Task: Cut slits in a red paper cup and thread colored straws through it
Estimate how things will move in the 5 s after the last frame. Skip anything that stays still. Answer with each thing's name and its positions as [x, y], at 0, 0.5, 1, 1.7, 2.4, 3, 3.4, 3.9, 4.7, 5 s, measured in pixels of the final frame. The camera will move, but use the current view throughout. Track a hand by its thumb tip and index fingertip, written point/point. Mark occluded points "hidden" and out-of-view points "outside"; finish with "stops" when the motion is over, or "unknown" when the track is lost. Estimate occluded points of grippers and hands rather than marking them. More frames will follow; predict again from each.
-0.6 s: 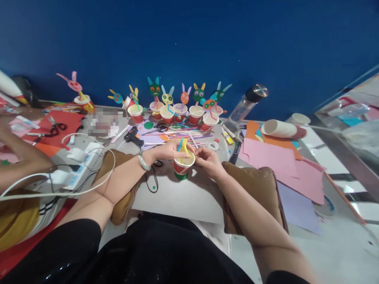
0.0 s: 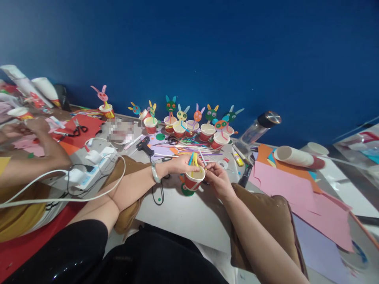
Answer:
thin pale pink straw: [203, 158] [207, 161] [241, 157] [200, 156] [202, 157] [206, 156] [209, 159] [204, 155] [201, 157] [201, 158]
left hand: [206, 174]/[202, 169] [201, 169]/[198, 164] [201, 167]/[198, 162] [201, 167]/[198, 162] [202, 169]/[199, 164] [203, 171]/[197, 164] [204, 171]/[194, 164] [203, 171]/[196, 162] [203, 163]/[197, 158] [202, 167]/[197, 160]
right hand: [202, 169]/[206, 169] [212, 156]/[215, 155] [244, 163]/[242, 160] [200, 158]/[200, 167] [198, 161]/[202, 174] [201, 159]/[203, 170] [201, 161]/[201, 169] [199, 163]/[199, 170] [201, 160]/[204, 168] [200, 161]/[203, 170]

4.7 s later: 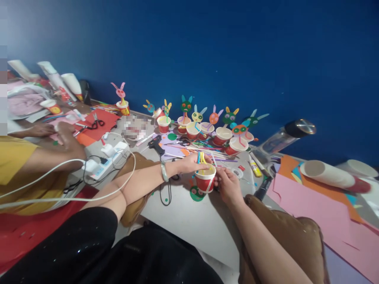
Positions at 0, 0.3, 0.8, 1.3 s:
red paper cup with yellow and blue strips: [205, 179] [204, 180] [205, 178] [211, 171]
thin pale pink straw: [214, 163] [214, 164] [215, 165] [230, 165]
left hand: [216, 170]/[210, 164] [215, 174]/[210, 166] [218, 172]/[215, 166] [219, 178]/[218, 157]
right hand: [214, 166]/[217, 176] [213, 167]/[215, 177] [217, 166]/[217, 174] [225, 164]/[225, 172]

